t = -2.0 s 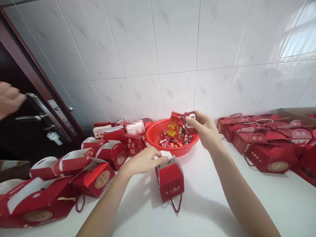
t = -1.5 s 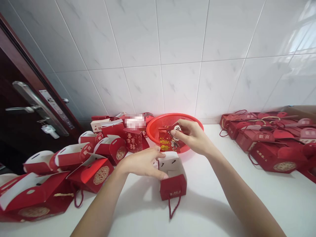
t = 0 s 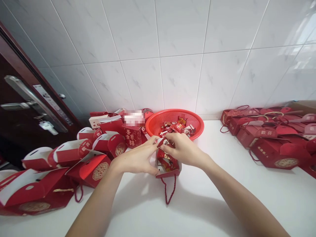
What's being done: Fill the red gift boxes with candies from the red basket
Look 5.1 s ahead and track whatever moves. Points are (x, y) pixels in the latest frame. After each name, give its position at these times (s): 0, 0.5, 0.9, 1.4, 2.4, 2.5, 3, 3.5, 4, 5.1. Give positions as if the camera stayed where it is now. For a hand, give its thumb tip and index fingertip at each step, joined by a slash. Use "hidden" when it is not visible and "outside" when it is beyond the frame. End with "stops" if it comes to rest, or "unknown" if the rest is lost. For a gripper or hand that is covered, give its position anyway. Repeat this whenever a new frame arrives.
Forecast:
red gift box with rope handles: (168, 164) (168, 165) (168, 164) (173, 167) (175, 169) (175, 168) (174, 169) (174, 171) (185, 173) (184, 169)
bunch of red candy packets: (167, 159) (166, 160) (165, 162) (168, 164) (174, 161) (174, 161) hidden hidden hidden hidden
left hand: (159, 171)/(166, 152) (159, 171)/(169, 149) (159, 171)/(170, 146) (165, 175)/(175, 150) (170, 172)/(171, 153) (171, 170)/(170, 151) (169, 168)/(174, 145) (172, 179)/(170, 169) (188, 170)/(180, 160) (186, 162)/(177, 158)
right hand: (165, 146)/(171, 149) (168, 149)/(168, 154) (168, 146)/(168, 151) (173, 160)/(178, 167) (173, 148)/(177, 156) (174, 147)/(179, 153) (184, 160)/(186, 154) (183, 157)/(179, 150) (190, 162)/(187, 165) (214, 150)/(211, 151)

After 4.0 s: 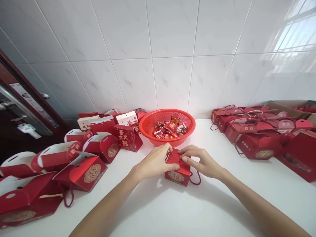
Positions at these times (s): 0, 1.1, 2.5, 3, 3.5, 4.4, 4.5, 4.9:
red gift box with rope handles: (178, 169) (177, 165) (181, 160) (183, 158) (190, 157) (281, 163) (277, 161) (272, 158)
left hand: (180, 166)/(173, 157) (178, 159)/(170, 156) (178, 147)/(182, 133) (180, 153)/(178, 138) (185, 157)/(181, 146) (183, 160)/(180, 160) stops
right hand: (183, 158)/(180, 161) (204, 145)/(201, 147) (175, 143)/(181, 146) (180, 140)/(187, 142) (189, 141)/(194, 143) (307, 141)/(314, 145) (298, 138)/(303, 142) (273, 136)/(280, 137)

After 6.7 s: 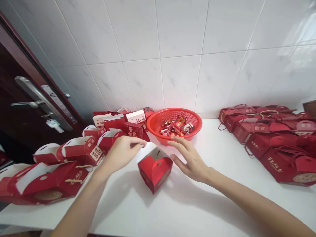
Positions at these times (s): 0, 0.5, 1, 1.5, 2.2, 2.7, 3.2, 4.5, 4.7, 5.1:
red gift box with rope handles: (155, 169) (174, 164) (173, 166) (173, 162) (175, 161) stops
left hand: (138, 144)/(143, 145) (165, 140)/(171, 143) (170, 143)/(172, 146) (166, 142)/(169, 148) (186, 154)/(178, 160) (167, 171)/(175, 155) (172, 166)/(177, 150) (175, 131)/(175, 129) (180, 122)/(177, 121) (181, 116)/(179, 118)
right hand: (177, 158)/(171, 148) (174, 154)/(180, 154) (170, 160)/(176, 158) (178, 166)/(181, 166) (180, 169)/(188, 152) (179, 171)/(186, 155) (182, 163)/(187, 155) (182, 118)/(181, 118) (182, 117)/(182, 116) (181, 116)/(183, 116)

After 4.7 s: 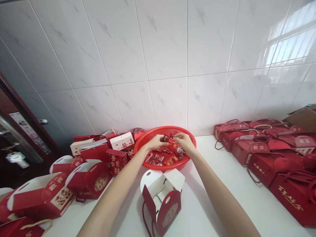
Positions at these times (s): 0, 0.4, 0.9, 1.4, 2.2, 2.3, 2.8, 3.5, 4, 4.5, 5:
small red and dark wrapped candies: (171, 142) (171, 139) (177, 135) (179, 135) (183, 134) (184, 133) (184, 134) (182, 134) (183, 134) (183, 135) (181, 134)
left hand: (171, 145)/(168, 144) (171, 138)/(170, 141) (178, 150)/(177, 151) (172, 153)/(174, 154) (174, 144)/(177, 144) (178, 149)/(181, 147) (172, 148)/(175, 147) (170, 137)/(170, 141) (172, 137)/(171, 134) (176, 135)/(176, 133) (162, 120)/(164, 125)
right hand: (173, 139)/(173, 138) (171, 139)/(174, 139) (177, 130)/(180, 132) (180, 128)/(184, 132) (185, 129)/(188, 131) (185, 129)/(188, 131) (185, 130)/(186, 131) (183, 131)/(184, 131) (185, 130)/(186, 132) (184, 130)/(186, 131) (180, 129)/(183, 131)

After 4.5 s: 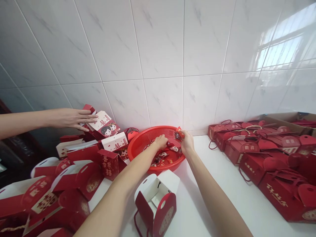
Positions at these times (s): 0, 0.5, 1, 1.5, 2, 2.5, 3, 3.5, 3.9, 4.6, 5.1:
red gift box with rope handles: (157, 203) (157, 203) (157, 203) (157, 203) (157, 203) (157, 203) (157, 203) (157, 203) (158, 208) (159, 207) (166, 204)
small red and dark wrapped candies: (178, 135) (176, 135) (169, 161) (158, 187) hidden hidden hidden hidden hidden hidden hidden
yellow and red snack packet with candies: hidden (157, 128) (135, 154) (130, 159) (135, 169) (136, 179) (142, 179) (156, 171) (156, 182) (150, 223) (150, 223)
left hand: (172, 135)/(171, 133) (156, 120)/(159, 125) (144, 136)/(146, 142) (142, 140)/(143, 147) (150, 147)/(150, 156) (156, 154)/(145, 164) (159, 156)/(148, 165) (159, 159)/(160, 164) (152, 186)/(144, 190) (143, 202)/(149, 188) (150, 208)/(166, 178)
right hand: (180, 130)/(181, 132) (175, 129)/(178, 132) (160, 157)/(160, 153) (152, 181)/(150, 185) (154, 159)/(158, 153) (157, 153)/(162, 155) (161, 154)/(162, 158) (172, 146)/(173, 153) (171, 157)/(174, 165) (163, 173)/(163, 180) (175, 181)/(175, 179)

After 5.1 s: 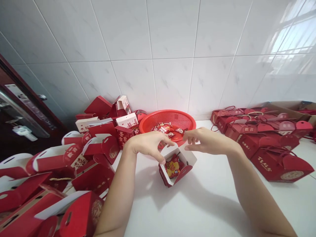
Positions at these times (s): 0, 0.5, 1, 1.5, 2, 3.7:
red gift box with rope handles: (175, 166) (180, 168) (180, 169) (180, 170) (181, 169) (195, 154)
right hand: (184, 148)/(184, 147) (189, 184)/(180, 158) (191, 181)/(179, 151) (184, 161)/(180, 151) (189, 161)/(181, 153) (189, 142)/(186, 139)

